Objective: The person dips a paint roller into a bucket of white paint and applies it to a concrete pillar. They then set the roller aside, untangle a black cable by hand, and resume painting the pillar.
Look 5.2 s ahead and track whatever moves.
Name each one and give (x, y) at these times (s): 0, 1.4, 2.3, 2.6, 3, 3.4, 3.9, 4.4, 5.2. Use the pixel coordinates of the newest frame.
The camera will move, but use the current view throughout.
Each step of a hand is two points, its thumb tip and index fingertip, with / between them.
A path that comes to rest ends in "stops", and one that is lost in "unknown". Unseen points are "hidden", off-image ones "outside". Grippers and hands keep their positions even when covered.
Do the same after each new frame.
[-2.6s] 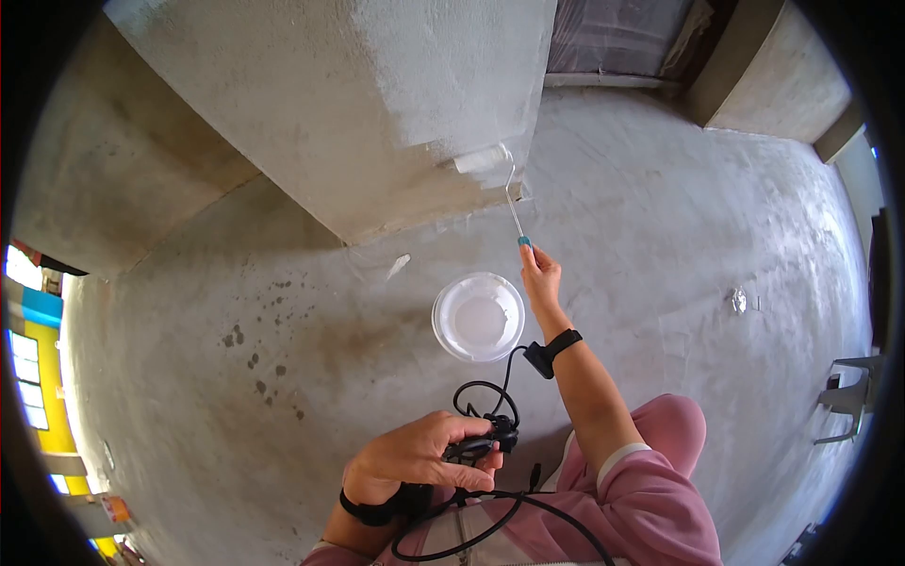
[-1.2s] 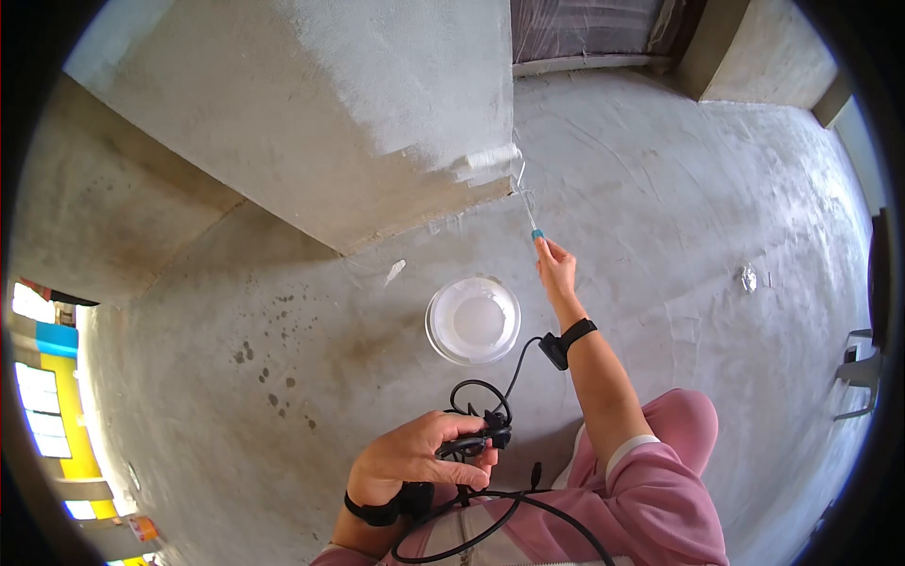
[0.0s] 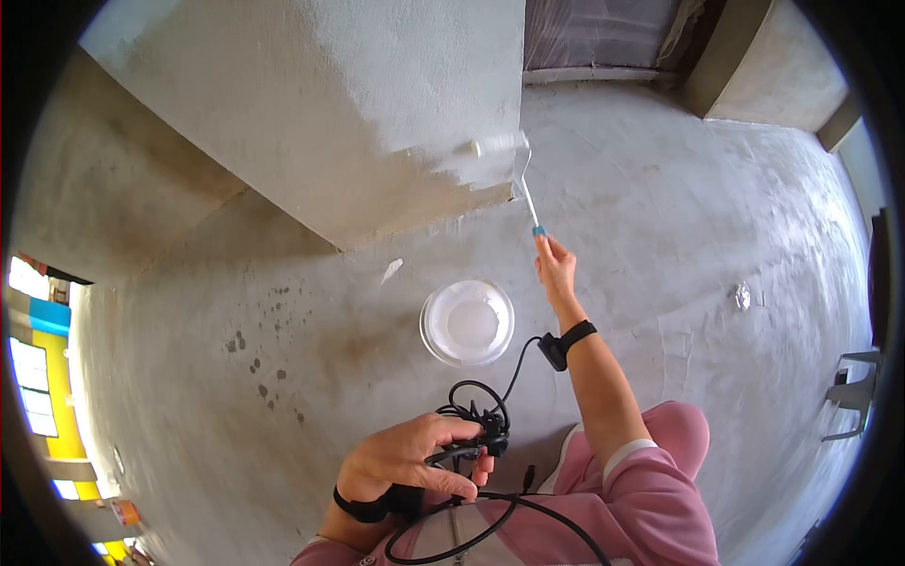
small paint roller with teal handle: (527, 195) (514, 225) (523, 220) (526, 215) (526, 216) (528, 209) (532, 198) (514, 221) (487, 221)
bundle of black cable: (475, 426) (462, 416) (469, 423) (468, 418) (470, 415) (472, 416) (469, 422) (456, 427) (432, 444)
left hand: (477, 498)/(485, 469) (485, 480)/(486, 450) (484, 499)/(488, 467) (483, 486)/(488, 456) (485, 484)/(490, 454) (483, 491)/(490, 460) (481, 504)/(489, 467) (479, 499)/(485, 465) (451, 522)/(455, 483)
right hand: (538, 234)/(530, 239) (525, 249)/(527, 258) (535, 248)/(535, 257) (537, 249)/(539, 258) (538, 246)/(541, 256) (541, 243)/(541, 255) (545, 234)/(541, 241) (523, 247)/(525, 257) (504, 242)/(506, 259)

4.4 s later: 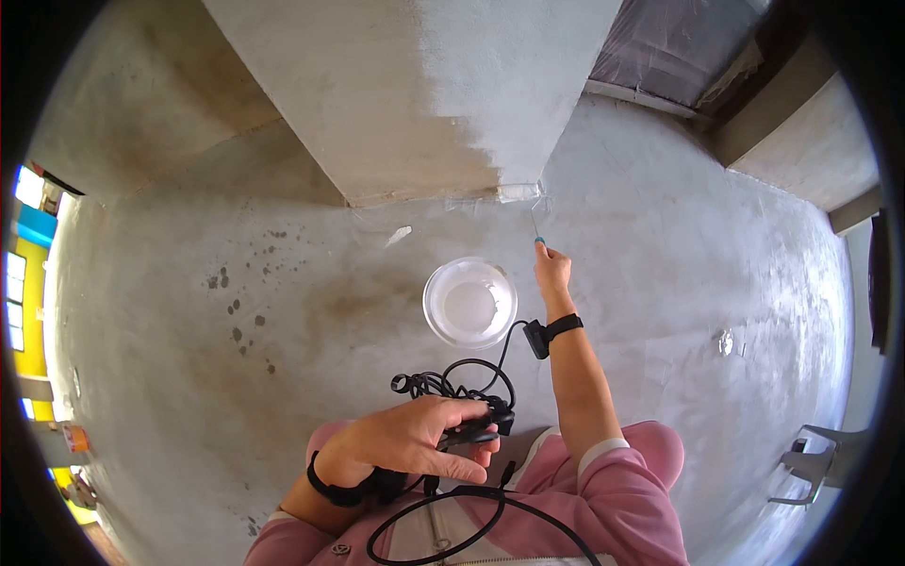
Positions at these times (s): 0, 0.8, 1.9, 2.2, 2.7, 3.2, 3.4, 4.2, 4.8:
small paint roller with teal handle: (533, 215) (514, 207) (498, 205) (508, 195) (500, 192) (470, 214) (481, 209) (477, 214) (487, 215)
bundle of black cable: (470, 405) (441, 419) (417, 419) (411, 425) (398, 425) (398, 417) (393, 416) (393, 410) (385, 411)
left hand: (485, 484)/(492, 449) (453, 506)/(457, 464) (433, 506)/(442, 464) (428, 502)/(436, 461) (417, 507)/(434, 464) (423, 495)/(429, 455) (415, 499)/(423, 459) (421, 489)/(426, 453) (411, 492)/(418, 456)
right hand: (537, 242)/(536, 253) (526, 232)/(524, 249) (513, 219)/(515, 231) (532, 213)/(526, 225) (525, 212)/(523, 225) (482, 220)/(485, 230) (492, 222)/(496, 235) (490, 221)/(493, 234) (499, 228)/(506, 238)

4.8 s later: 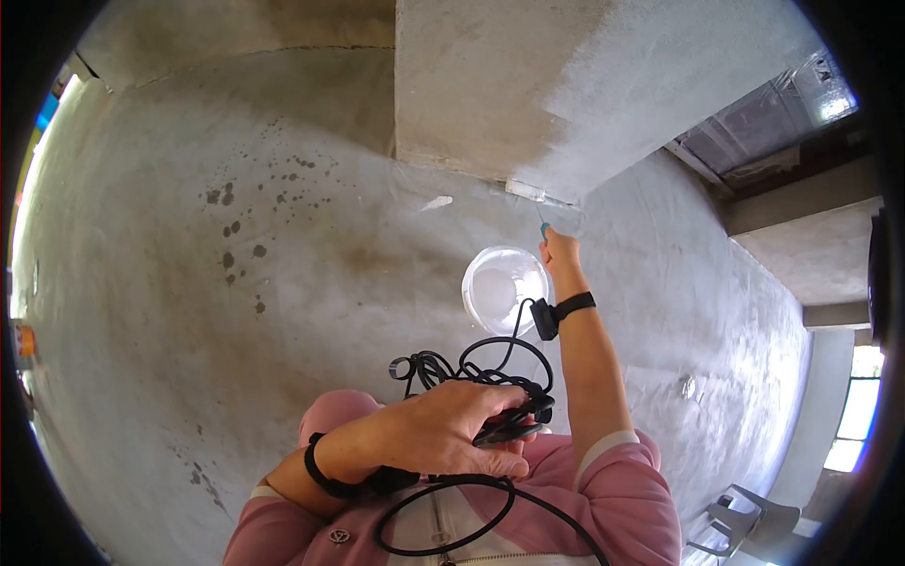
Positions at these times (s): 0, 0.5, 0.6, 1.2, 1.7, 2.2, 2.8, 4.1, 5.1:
small paint roller with teal handle: (539, 212) (543, 214) (547, 214) (554, 209) (580, 209) (581, 199) (557, 205) (532, 303) (514, 332)
bundle of black cable: (495, 388) (501, 393) (498, 393) (492, 395) (514, 391) (520, 396) (517, 406) (528, 420) (545, 430)
left hand: (528, 472)/(518, 436) (534, 475)/(523, 440) (531, 473)/(524, 435) (528, 485)/(520, 445) (543, 476)/(532, 441) (546, 483)/(538, 446) (541, 484)/(537, 452) (563, 507)/(540, 462) (570, 504)/(554, 466)
right hand: (546, 228)/(551, 240) (549, 228)/(549, 240) (556, 233)/(557, 244) (560, 227)/(560, 239) (585, 236)/(575, 243) (592, 229)/(583, 240) (568, 226)/(560, 232) (560, 324)/(568, 336) (538, 386)/(545, 375)

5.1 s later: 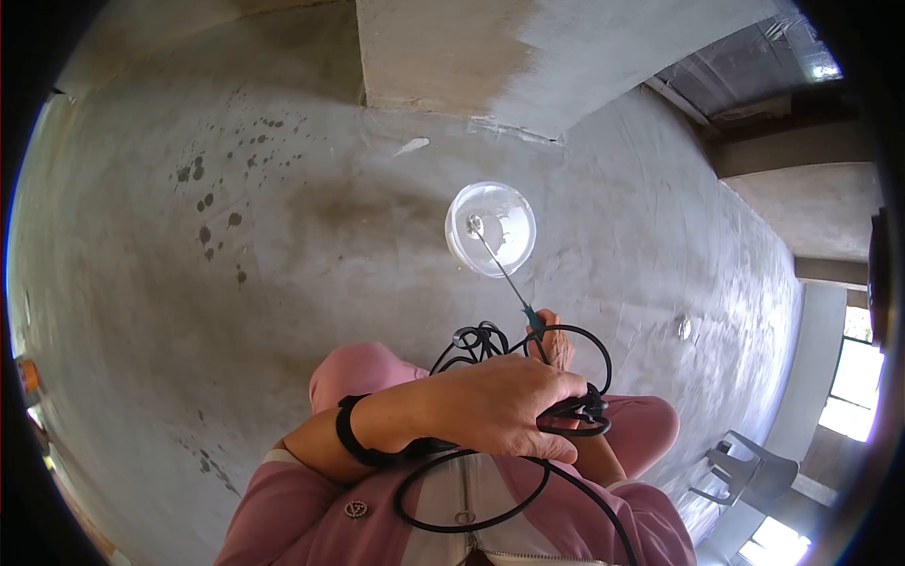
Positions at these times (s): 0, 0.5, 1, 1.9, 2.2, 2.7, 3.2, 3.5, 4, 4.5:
small paint roller with teal handle: (503, 272) (512, 267) (538, 265) (522, 261) (523, 260) (518, 262) (525, 264) (532, 266) stops
bundle of black cable: (544, 375) (545, 375) (548, 372) (551, 375) (550, 375) (552, 374) (555, 376) (557, 379) stops
right hand: (532, 327)/(539, 316) (542, 320)/(547, 312) (542, 317)/(552, 307) (545, 318)/(549, 298) (547, 316)/(550, 296) (552, 314)/(552, 296) (543, 323)/(551, 311) (536, 324)/(544, 315) stops

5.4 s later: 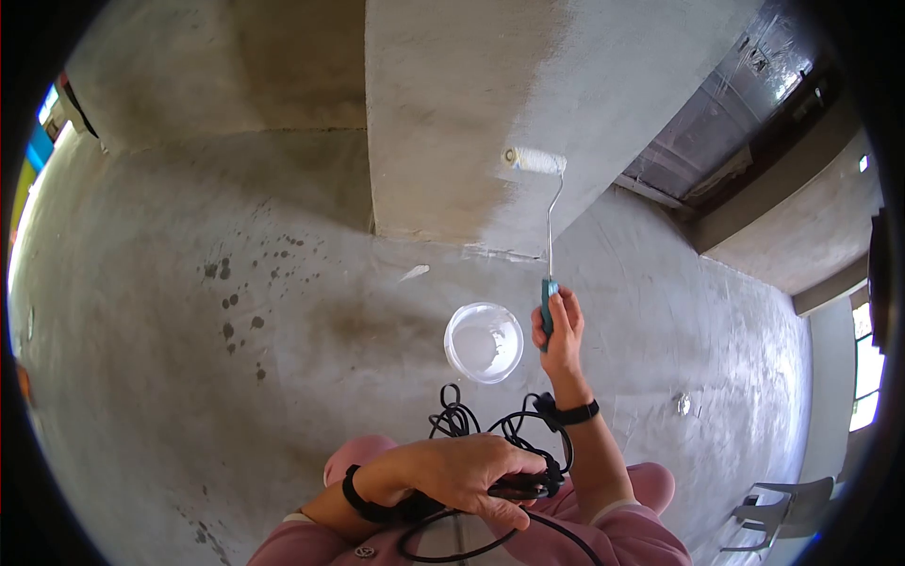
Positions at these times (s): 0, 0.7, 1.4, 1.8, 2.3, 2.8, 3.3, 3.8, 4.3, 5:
small paint roller with teal handle: (550, 238) (507, 240) (495, 254) (510, 248) (487, 255) (507, 249) (489, 257) (481, 259) (480, 258) (498, 252)
bundle of black cable: (506, 446) (476, 431) (475, 426) (478, 427) (480, 426) (480, 427) (467, 424) (458, 416) stops
left hand: (526, 530)/(513, 492) (496, 512)/(485, 481) (497, 507)/(487, 475) (499, 512)/(489, 478) (507, 502)/(495, 471) (505, 510)/(495, 474) (505, 498)/(485, 465) (499, 485)/(478, 455) stops
right hand: (555, 294)/(549, 291) (503, 281)/(492, 289) (498, 282)/(490, 295) (512, 278)/(502, 287) (493, 271)/(488, 284) (518, 271)/(511, 281) (498, 271)/(500, 286) (486, 267)/(490, 278) (486, 267)/(490, 274) (514, 260)/(514, 271)

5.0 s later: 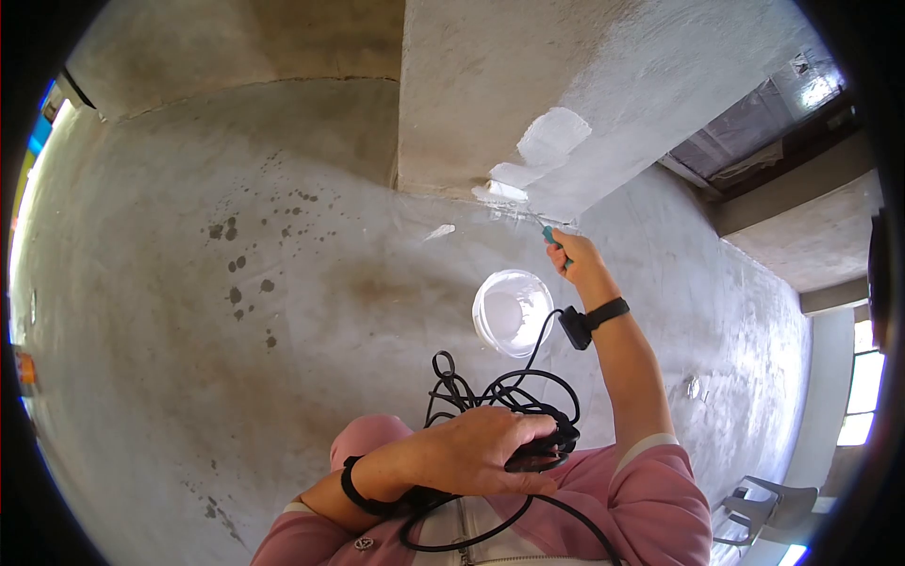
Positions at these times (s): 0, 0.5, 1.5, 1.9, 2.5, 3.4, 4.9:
small paint roller with teal handle: (534, 218) (525, 226) (537, 230) (543, 232) (540, 233) (520, 230) (606, 205)
bundle of black cable: (515, 410) (514, 408) (516, 405) (523, 403) (524, 401) (517, 405) (532, 417)
left hand: (554, 493)/(527, 456) (555, 484)/(528, 448) (556, 485)/(525, 447) (563, 481)/(534, 448) (565, 475)/(533, 442) (559, 481)/(527, 446) (569, 494)/(547, 463)
right hand: (551, 229)/(550, 240) (537, 235)/(535, 245) (547, 241)/(548, 251) (552, 247)/(555, 257) (545, 245)/(547, 255) (525, 241)/(530, 252) (626, 237)/(615, 243)

